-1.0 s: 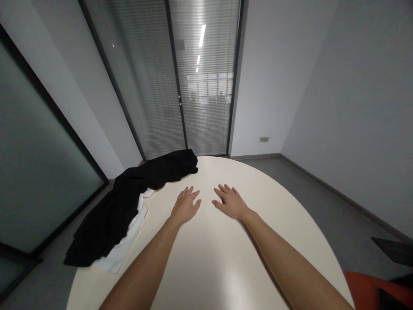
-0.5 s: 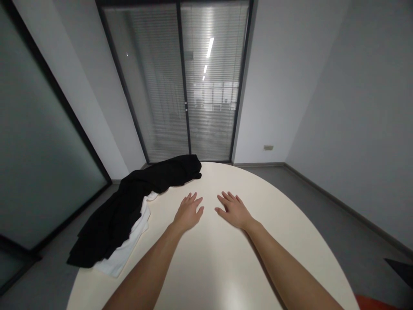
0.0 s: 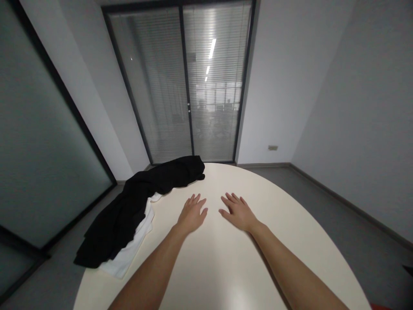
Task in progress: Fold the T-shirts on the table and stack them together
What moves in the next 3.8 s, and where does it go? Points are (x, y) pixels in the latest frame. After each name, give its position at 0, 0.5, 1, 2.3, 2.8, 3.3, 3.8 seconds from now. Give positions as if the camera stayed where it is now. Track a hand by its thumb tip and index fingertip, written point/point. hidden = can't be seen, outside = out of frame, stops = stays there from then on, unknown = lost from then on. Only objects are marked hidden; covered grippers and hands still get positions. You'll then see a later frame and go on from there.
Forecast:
black T-shirt with pink lettering: (133, 201) (133, 201) (133, 201) (139, 205) (137, 207) (146, 207) (159, 228)
left hand: (205, 209)/(205, 200) (206, 209)/(205, 200) (193, 200)/(190, 189) (180, 199)/(178, 186) (167, 185)/(161, 180) (185, 190)/(188, 190) (197, 210)/(202, 199)

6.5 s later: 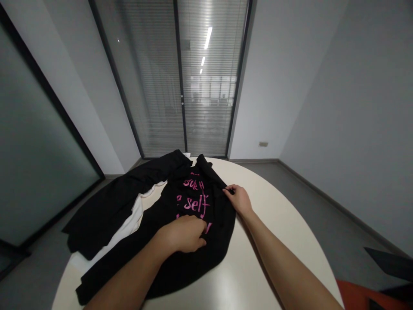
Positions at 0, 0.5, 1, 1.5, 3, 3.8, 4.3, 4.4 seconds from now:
black T-shirt with pink lettering: (181, 231) (186, 231) (191, 230) (192, 231) (204, 242) (207, 238) stops
left hand: (203, 243)/(205, 237) (216, 260)/(222, 233) outside/(232, 287) outside outside (209, 203)/(208, 193) (206, 197)/(205, 187) (198, 189)/(197, 180)
right hand: (225, 189)/(226, 190) (240, 183)/(244, 179) (235, 188)/(236, 182) (237, 190)/(236, 183) (252, 191)/(253, 185) (245, 164)/(248, 161) (235, 174)/(238, 171) (237, 172)/(238, 173)

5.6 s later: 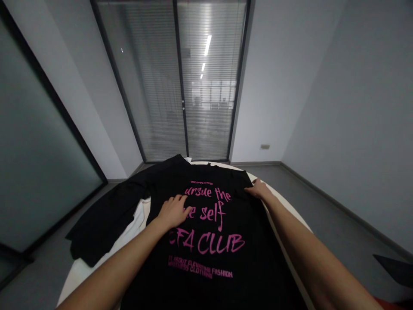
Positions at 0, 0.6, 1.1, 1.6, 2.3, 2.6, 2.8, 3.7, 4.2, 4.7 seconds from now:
black T-shirt with pink lettering: (203, 242) (199, 242) (198, 243) (199, 241) (213, 241) stops
left hand: (189, 205)/(186, 196) (168, 209)/(167, 200) (153, 217)/(164, 211) outside/(259, 288) outside/(286, 272) (249, 282)/(254, 249) (212, 244)/(216, 222) (155, 202)/(154, 194) (155, 202)/(155, 194) (158, 196)/(163, 186)
right hand: (245, 187)/(253, 183) (235, 196)/(235, 198) (257, 192)/(261, 193) (254, 194)/(258, 195) (261, 188)/(265, 190) (262, 187)/(265, 187) (263, 187)/(264, 186) (168, 287)/(157, 287) outside outside

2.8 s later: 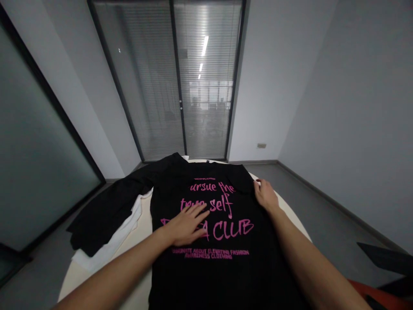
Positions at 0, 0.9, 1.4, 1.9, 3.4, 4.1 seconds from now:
left hand: (206, 232)/(210, 213) (153, 197)/(152, 189) (153, 197)/(153, 190) (156, 190)/(161, 181) (173, 191)/(172, 189) (150, 199)/(150, 198)
right hand: (255, 181)/(257, 180) (165, 267)/(155, 268) outside outside (243, 182)/(243, 177) (264, 192)/(265, 192)

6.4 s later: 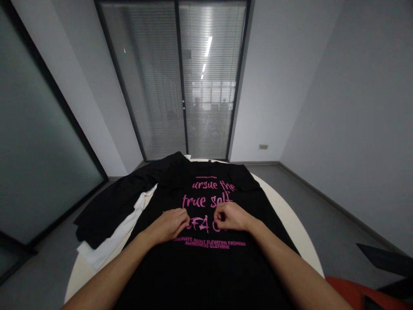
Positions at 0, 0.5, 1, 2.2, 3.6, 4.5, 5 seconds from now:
left hand: (189, 223)/(187, 227) (188, 202)/(188, 202) (195, 194)/(194, 188) (195, 192)/(194, 186) (182, 185)/(182, 185) (138, 226)/(135, 223) (122, 256)/(130, 232)
right hand: (219, 223)/(218, 224) (213, 217)/(206, 208) (231, 179)/(234, 178) (249, 175)/(255, 178) (250, 178)/(254, 179) (261, 186)/(265, 189) (259, 187)/(263, 189)

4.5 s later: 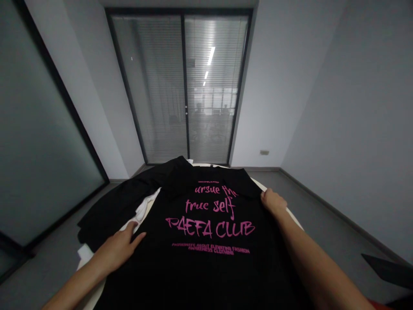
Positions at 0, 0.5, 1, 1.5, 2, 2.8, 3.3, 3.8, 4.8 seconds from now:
left hand: (143, 229)/(140, 226) (129, 259)/(135, 235) outside/(252, 300) outside outside (270, 261)/(273, 243) (235, 213)/(236, 204) (218, 206)/(218, 198) (228, 210)/(230, 207)
right hand: (263, 193)/(267, 195) (262, 193)/(266, 195) (261, 194)/(264, 196) (261, 195)/(265, 197) (261, 194)/(263, 195) (260, 190)/(264, 197) (248, 185)/(251, 186) (224, 203)/(229, 199) (238, 211)/(232, 206)

